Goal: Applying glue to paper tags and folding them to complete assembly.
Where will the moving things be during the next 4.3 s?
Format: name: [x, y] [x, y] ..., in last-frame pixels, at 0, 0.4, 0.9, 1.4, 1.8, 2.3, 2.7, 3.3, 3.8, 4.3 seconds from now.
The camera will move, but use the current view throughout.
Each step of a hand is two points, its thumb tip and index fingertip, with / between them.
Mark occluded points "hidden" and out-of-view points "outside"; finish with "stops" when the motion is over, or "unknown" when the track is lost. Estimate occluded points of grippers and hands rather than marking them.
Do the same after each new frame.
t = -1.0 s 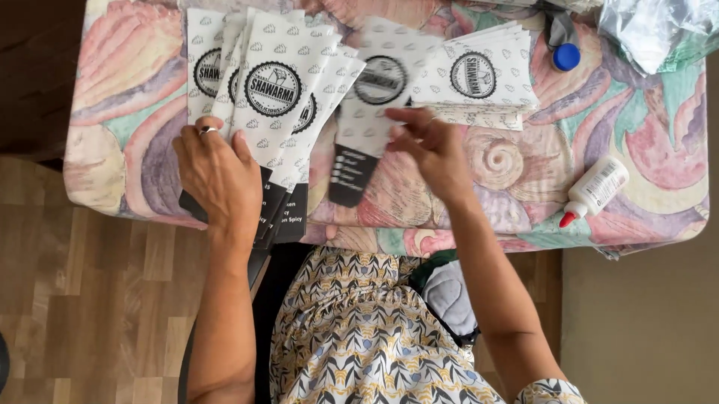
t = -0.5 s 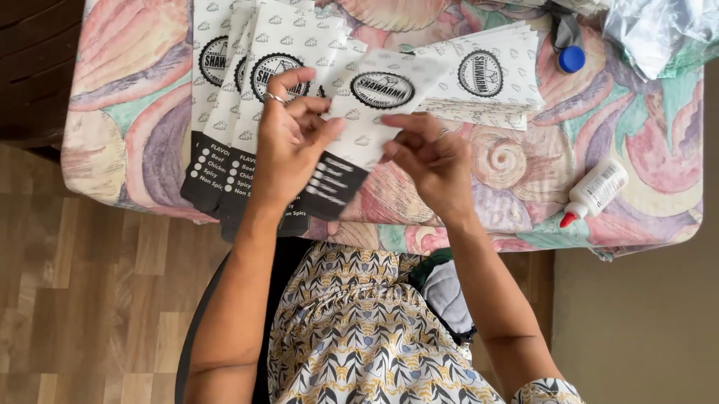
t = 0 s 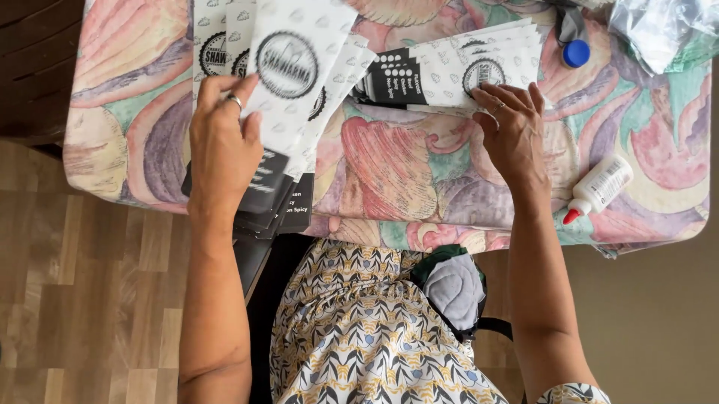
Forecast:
white and black shawarma paper wrapper: [457, 79] [455, 161] [458, 162] [466, 165] [466, 165] [463, 165] [460, 159] stops
white glue bottle with red tip: [600, 186] [600, 186] [600, 186] [585, 201] [581, 202] [539, 196] [463, 188] [593, 184] stops
left hand: [253, 116]/[253, 75] [364, 154]/[385, 146] [406, 195]/[414, 186] [413, 168]/[411, 174] [415, 166]/[409, 168] [413, 157]/[408, 162] [411, 158]/[410, 163] [413, 183]/[395, 195] [411, 186]/[405, 189] [407, 204]/[411, 189]
right hand: [475, 113]/[473, 92] [468, 192]/[466, 172] [600, 187]/[654, 187] [580, 211]/[604, 205] [570, 205]/[608, 206] [531, 203]/[560, 198] [452, 195]/[480, 182] [603, 179]/[630, 172] [512, 186]/[504, 186] [439, 181]/[436, 138]

